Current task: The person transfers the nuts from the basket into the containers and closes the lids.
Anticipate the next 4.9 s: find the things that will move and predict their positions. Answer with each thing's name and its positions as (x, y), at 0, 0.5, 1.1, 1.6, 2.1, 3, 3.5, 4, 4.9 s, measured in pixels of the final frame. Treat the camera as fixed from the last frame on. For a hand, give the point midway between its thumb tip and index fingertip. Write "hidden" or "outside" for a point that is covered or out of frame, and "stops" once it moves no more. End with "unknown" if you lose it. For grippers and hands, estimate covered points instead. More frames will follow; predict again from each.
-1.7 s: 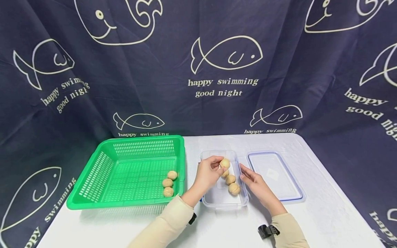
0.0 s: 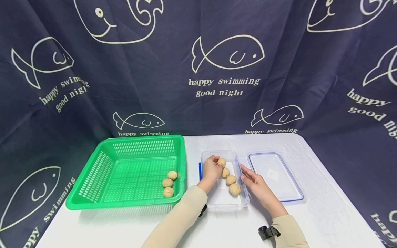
walnut: (172, 175) (172, 175) (172, 175) (172, 175) (172, 175) (172, 176) (171, 172) (171, 161) (186, 154)
left hand: (225, 163) (226, 160) (211, 139) (182, 142) (173, 163) (175, 175) (173, 172) (173, 161) (190, 154)

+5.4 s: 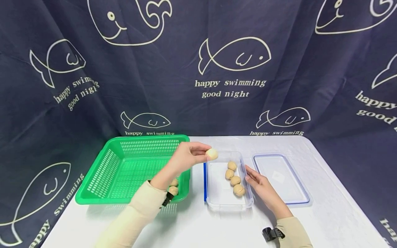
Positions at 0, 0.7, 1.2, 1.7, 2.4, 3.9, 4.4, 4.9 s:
walnut: (212, 154) (233, 173) (232, 180) (231, 183) (229, 188) stops
left hand: (215, 155) (235, 173) (236, 180) (233, 183) (233, 188) (196, 154) (177, 165) (177, 178)

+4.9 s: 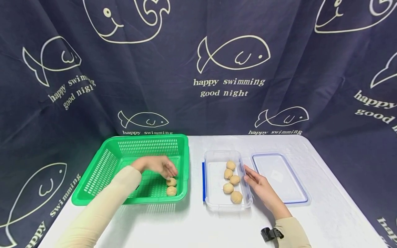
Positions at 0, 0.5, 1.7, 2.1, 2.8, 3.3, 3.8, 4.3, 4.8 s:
walnut: (171, 182) (172, 182) (172, 181) (175, 174) (182, 160) (200, 154) (220, 163) (224, 171) (226, 176)
left hand: (176, 178) (175, 182) (176, 183) (178, 176) (187, 162) (203, 157) (223, 165) (227, 172) (230, 176)

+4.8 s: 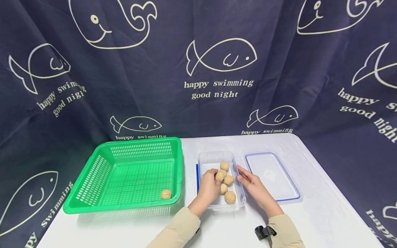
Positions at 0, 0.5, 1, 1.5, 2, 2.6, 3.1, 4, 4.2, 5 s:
walnut: (166, 194) (166, 194) (166, 194) (166, 194) (166, 194) (166, 194) (165, 194) (163, 195) (163, 194) (170, 172)
left hand: (223, 176) (223, 179) (224, 179) (223, 171) (194, 160) (170, 177) (168, 193) (168, 197) (168, 195) (173, 172)

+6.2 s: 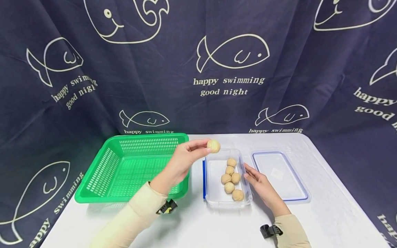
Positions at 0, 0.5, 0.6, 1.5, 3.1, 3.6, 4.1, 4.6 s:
walnut: (213, 146) (228, 157) (229, 159) (234, 167) (235, 170) stops
left hand: (215, 147) (230, 157) (232, 159) (237, 168) (277, 182) (275, 190) (278, 191) (278, 184)

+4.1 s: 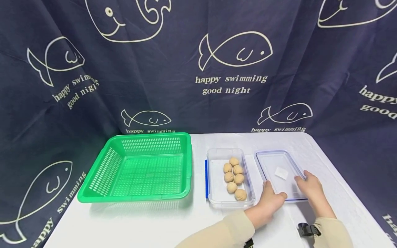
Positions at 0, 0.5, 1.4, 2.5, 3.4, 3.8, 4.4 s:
clear lid with blue rim: (282, 176) (283, 170) (255, 161) (228, 144) (239, 144) (238, 158) (233, 173)
left hand: (281, 190) (282, 183) (249, 174) (212, 160) (211, 151) (213, 159) (216, 167)
right hand: (308, 174) (307, 169) (278, 161) (254, 149) (265, 144) (261, 149) (252, 161)

